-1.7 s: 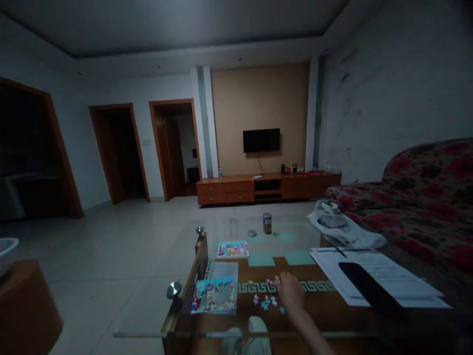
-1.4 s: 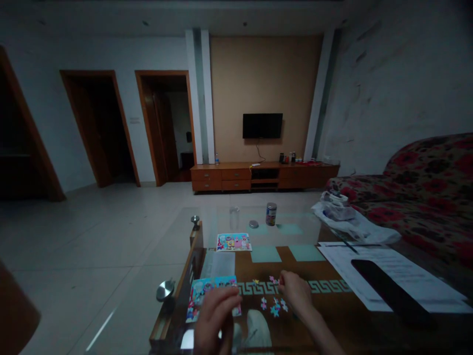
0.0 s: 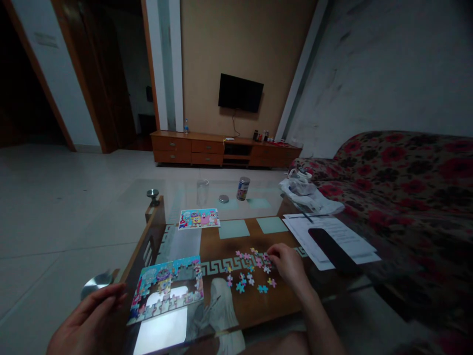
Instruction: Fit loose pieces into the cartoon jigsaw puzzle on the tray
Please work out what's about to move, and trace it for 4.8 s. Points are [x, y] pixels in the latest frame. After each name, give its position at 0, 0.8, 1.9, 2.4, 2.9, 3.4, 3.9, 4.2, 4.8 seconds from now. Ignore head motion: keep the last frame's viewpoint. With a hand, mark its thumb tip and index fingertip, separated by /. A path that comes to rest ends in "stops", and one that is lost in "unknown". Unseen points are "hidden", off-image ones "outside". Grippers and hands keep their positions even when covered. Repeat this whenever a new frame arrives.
left hand: [117, 294]/[117, 288] [130, 296]/[127, 288] [124, 292]/[124, 287] stops
right hand: [274, 256]/[268, 256] [249, 269]/[244, 270] [238, 269]/[232, 270] [239, 269]/[234, 269] stops

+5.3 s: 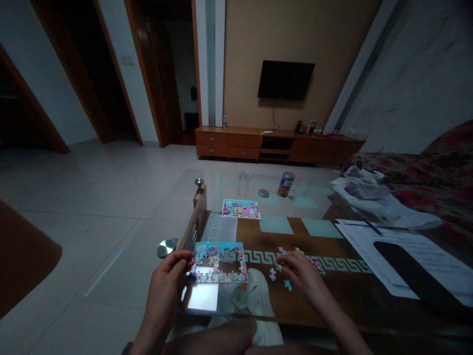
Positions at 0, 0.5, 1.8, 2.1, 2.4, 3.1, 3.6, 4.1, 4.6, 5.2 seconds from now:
yellow jigsaw piece: [279, 267] [281, 268] [215, 280] [213, 284] [211, 283] [212, 285] [212, 286] [211, 287] [208, 280] [210, 265]
left hand: [191, 259]/[190, 255] [193, 258]/[191, 255] [217, 279]/[217, 280] [213, 282]/[210, 286] [209, 280]/[208, 283] [210, 281]/[209, 282] [209, 282]/[211, 281] [208, 280]/[208, 283] [204, 275]/[204, 276] [193, 280]/[202, 270]
right hand: [285, 267]/[277, 264] [285, 268]/[281, 268] [218, 275]/[215, 272] [220, 277]/[219, 280] [218, 283]/[216, 286] [221, 283]/[220, 290] [220, 286]/[215, 284] [216, 284]/[218, 291] [214, 278]/[214, 284] [216, 264]/[215, 268]

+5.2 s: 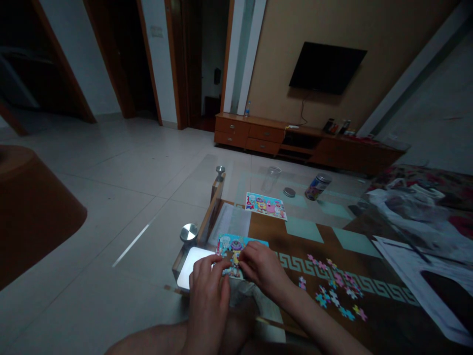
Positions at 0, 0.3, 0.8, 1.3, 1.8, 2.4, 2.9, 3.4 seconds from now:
left hand: [222, 275]/[232, 266] [228, 281]/[238, 266] [233, 285]/[242, 269] [232, 285]/[241, 268] [234, 282]/[238, 265] [229, 273]/[234, 262] stops
right hand: [243, 261]/[242, 265] [243, 262]/[242, 265] [246, 261]/[245, 264] [246, 263]/[243, 265] [245, 264]/[243, 264] [260, 253]/[257, 255] [273, 261]/[267, 263] [254, 268]/[253, 273]

